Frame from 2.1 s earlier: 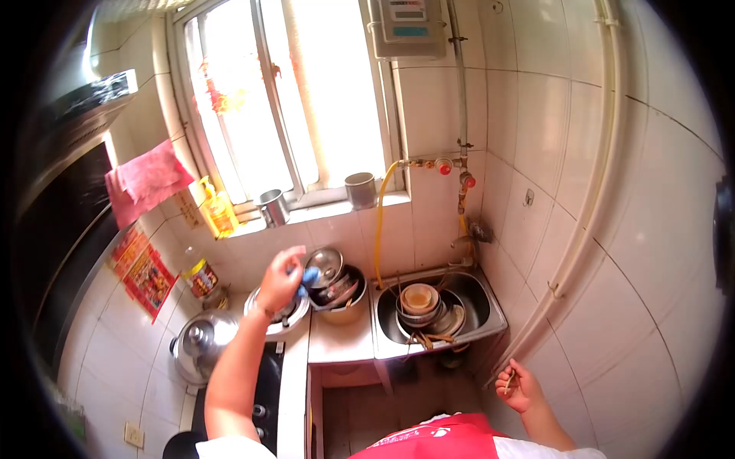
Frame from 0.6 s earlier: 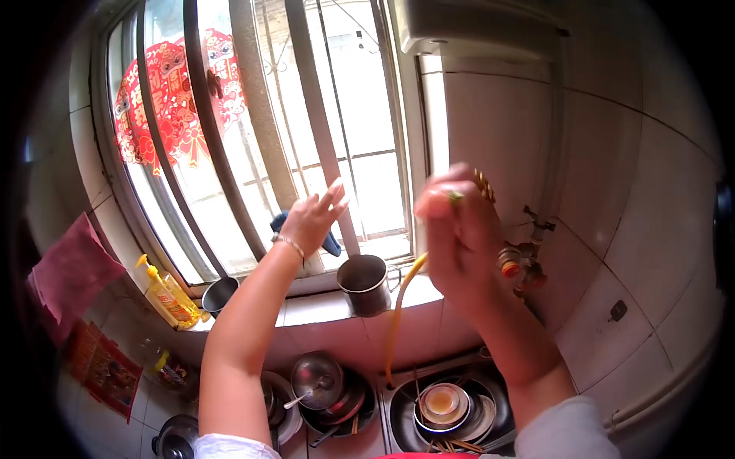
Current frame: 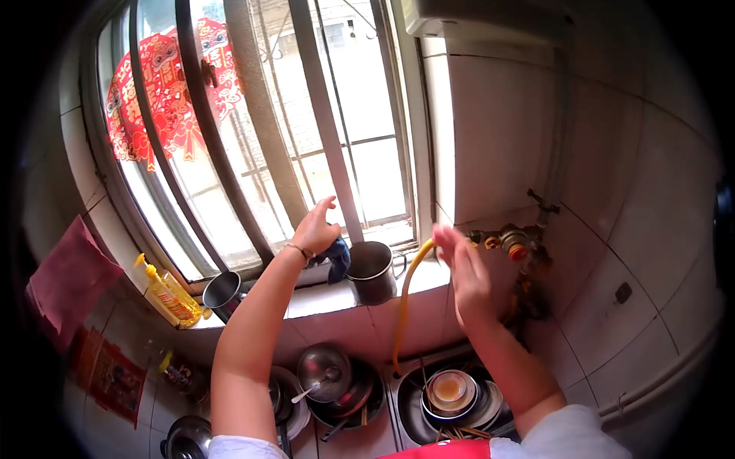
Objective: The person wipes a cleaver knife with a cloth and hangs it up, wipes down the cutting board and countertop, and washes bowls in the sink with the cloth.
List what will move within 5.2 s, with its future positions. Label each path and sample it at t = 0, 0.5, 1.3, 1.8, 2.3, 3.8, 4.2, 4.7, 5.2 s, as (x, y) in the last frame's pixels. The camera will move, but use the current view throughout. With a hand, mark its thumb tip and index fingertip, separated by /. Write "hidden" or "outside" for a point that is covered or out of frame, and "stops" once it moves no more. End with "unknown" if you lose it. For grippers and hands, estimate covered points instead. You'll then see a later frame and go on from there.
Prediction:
blue cloth: (334, 257) (387, 244) (395, 416) (412, 449) (406, 449) outside outside (446, 450) (438, 448)
small white bowl: (450, 387) (450, 387) (450, 387) (450, 387) (450, 387) (454, 387) (452, 380) (482, 375) (430, 419)
sliding window screen: (276, 126) (338, 124) (357, 215) stops
left hand: (336, 225)/(332, 198) (396, 211)/(397, 189) (376, 405)/(367, 378) (393, 445)/(383, 423) (391, 443)/(384, 422) (391, 458)/(385, 441) (405, 457)/(399, 440) (430, 445)/(428, 427) (429, 432)/(419, 420)
right hand: (460, 248)/(444, 229) (522, 339)/(501, 337) (494, 344)/(487, 346) (497, 334)/(490, 334) (486, 342)/(476, 342) (454, 393)/(449, 391) (460, 391)/(457, 391) (492, 382)/(491, 387) (458, 405)/(452, 411)

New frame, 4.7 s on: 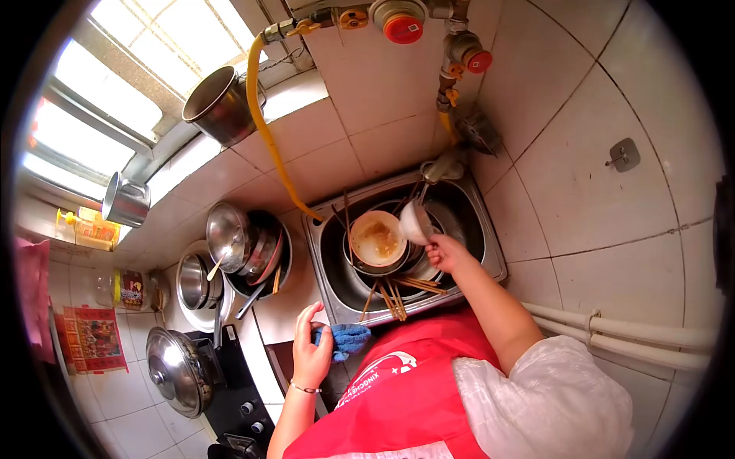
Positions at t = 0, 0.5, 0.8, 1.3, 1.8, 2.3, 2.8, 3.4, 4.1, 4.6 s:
blue cloth: (345, 340) (357, 322) (352, 335) (351, 345) (347, 343) (354, 336) (370, 286) (380, 294) (325, 307) (219, 367)
small white bowl: (416, 223) (347, 282) (340, 294) (340, 306) (337, 305) (348, 296) (370, 247) (368, 240) stops
larger white bowl with pink pattern: (378, 239) (378, 239) (377, 236) (377, 236) (440, 224) (379, 236) (373, 239) stops
left hand: (325, 330)/(318, 306) (342, 303)/(334, 284) (337, 316)/(328, 297) (336, 327)/(326, 308) (333, 325)/(324, 306) (341, 316)/(330, 297) (362, 259)/(354, 250) (375, 283)/(366, 265) (300, 318)/(306, 300) (188, 381)/(189, 365)
right hand: (428, 234)/(427, 240) (378, 265)/(375, 271) (382, 253)/(375, 257) (400, 246)/(397, 244) (446, 250)/(444, 252) (403, 249)/(400, 252) (399, 251)/(400, 251) (388, 282)/(379, 272) (355, 276)/(350, 265) (261, 364)/(250, 346)

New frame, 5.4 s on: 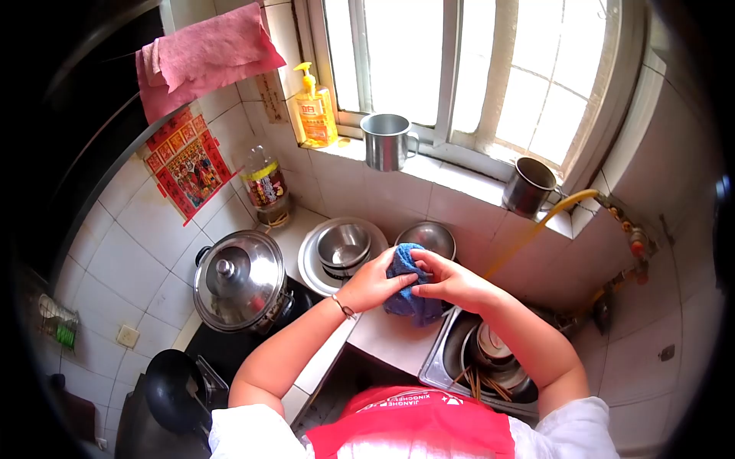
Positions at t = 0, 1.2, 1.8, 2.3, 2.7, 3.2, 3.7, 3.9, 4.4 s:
blue cloth: (411, 285) (294, 88) (290, 89) (319, 143) (472, 307) (510, 363) (483, 362) (477, 365) (475, 360)
left hand: (414, 277)/(410, 250) (289, 82)/(295, 78) (286, 85)/(291, 79) (303, 148)/(324, 132) (472, 300)/(477, 292) (514, 352)/(509, 351) (485, 361)/(483, 349) (477, 367)/(476, 353) (473, 364)/(474, 348)
right hand: (415, 289)/(407, 255) (310, 78)/(297, 65) (309, 84)/(297, 69) (353, 135)/(342, 147) (485, 314)/(480, 304) (525, 361)/(517, 355) (556, 333)/(551, 332) (556, 326)/(550, 325) (497, 335)/(496, 331)

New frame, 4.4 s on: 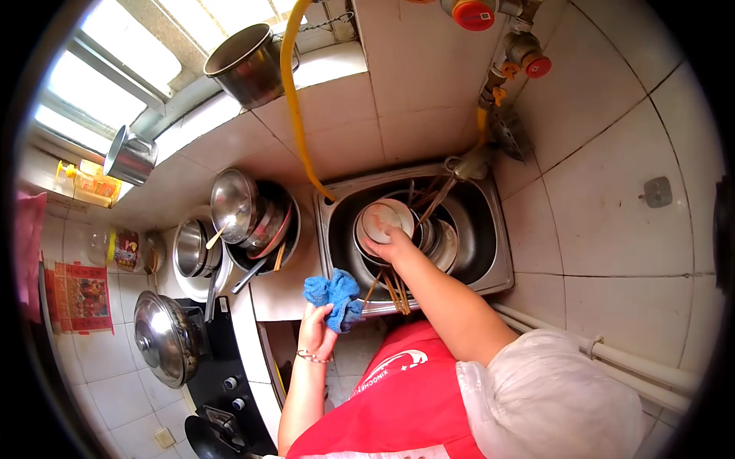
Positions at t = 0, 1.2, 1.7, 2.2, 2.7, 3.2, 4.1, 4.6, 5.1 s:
blue cloth: (335, 298) (457, 236) (451, 226) (421, 199) (442, 218) (394, 218) (399, 254) (373, 219) (401, 206)
small white bowl: (380, 223) (450, 221) (441, 211) (447, 228) (429, 198) (391, 209) (419, 213) (418, 212) (393, 237)
left hand: (332, 307)/(329, 283) (451, 256)/(453, 236) (437, 237)/(449, 217) (426, 231)/(437, 230) (439, 220)/(448, 207) (411, 246)/(416, 230) (393, 230)/(396, 217) (380, 238)/(383, 221) (393, 186)/(410, 191)
right hand: (382, 229)/(384, 222) (463, 205)/(454, 202) (455, 196)/(450, 188) (455, 207)/(446, 198) (448, 188)/(444, 178) (387, 217)/(374, 216) (415, 218)/(415, 228) (414, 221)/(406, 230) (390, 247)/(384, 256)

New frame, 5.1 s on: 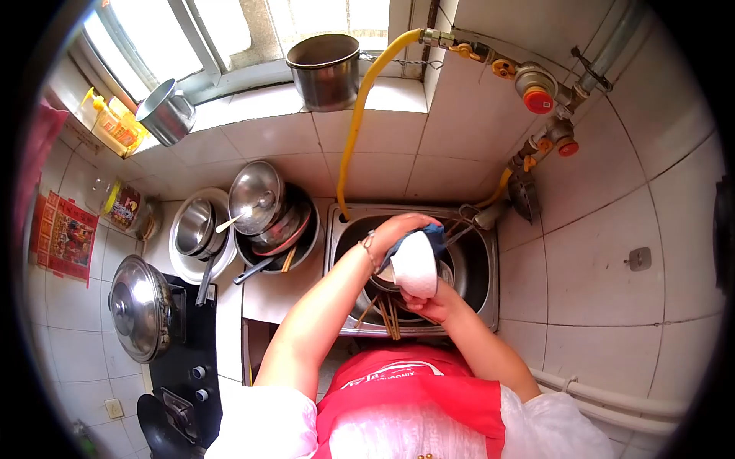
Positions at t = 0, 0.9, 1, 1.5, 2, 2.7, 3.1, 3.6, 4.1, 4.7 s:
blue cloth: (427, 238) (415, 259) (411, 264) (395, 264) (402, 261) (390, 258) stops
small white bowl: (415, 264) (423, 245) (420, 254) (426, 262) (425, 251) (447, 240) (464, 245) (476, 245) (462, 225) (456, 229)
left hand: (427, 219)/(439, 227) (424, 278)/(434, 253) (410, 275)/(424, 260) (404, 276)/(425, 266) (407, 274)/(426, 264) (446, 271)/(451, 260) (446, 219)/(457, 230) (480, 230)/(474, 221) (461, 228)/(459, 226) (459, 263)/(463, 255)
right hand: (410, 272)/(403, 279) (432, 262)/(433, 230) (433, 265)/(430, 232) (433, 248)/(429, 236) (430, 248)/(425, 233) (450, 245)/(454, 237) (474, 223)/(458, 227) (477, 222)/(466, 224) (472, 227)/(452, 225) (464, 228)/(457, 225)

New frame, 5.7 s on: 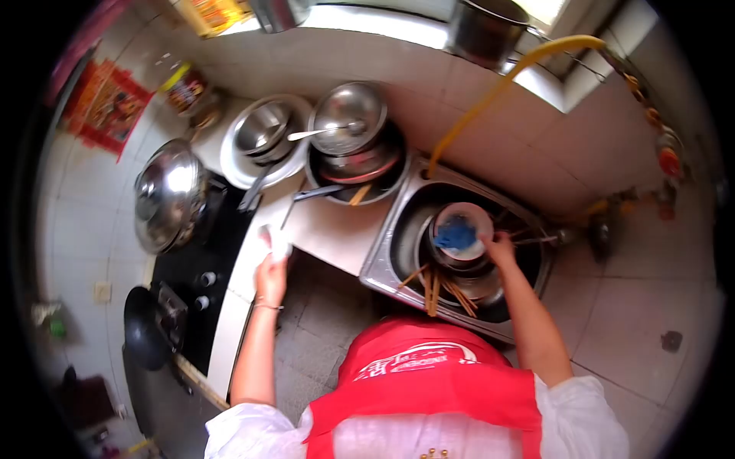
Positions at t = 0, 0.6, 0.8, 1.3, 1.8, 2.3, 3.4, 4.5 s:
blue cloth: (455, 234) (455, 234) (455, 234) (455, 234) (455, 234) (455, 234) (477, 243) (514, 227)
small white bowl: (276, 243) (241, 243) (244, 243) (255, 245) (255, 245) (255, 245) (255, 245) hidden
larger white bowl with pink pattern: (463, 231) (464, 231) (463, 231) (463, 231) (463, 231) (463, 231) (469, 233) (500, 255)
left hand: (283, 258)/(282, 256) (256, 259)/(252, 253) (257, 257)/(248, 245) (366, 258)/(374, 241) (460, 254)/(473, 241) (435, 236)/(433, 212) (480, 268)/(482, 244) (496, 238)/(501, 241)
right hand: (491, 238)/(498, 235) (479, 244)/(478, 244) (506, 240)/(497, 248) (553, 223)/(535, 226) (549, 225)/(536, 231) (508, 253)/(504, 257) (487, 247)/(488, 250) (535, 248)/(513, 245)

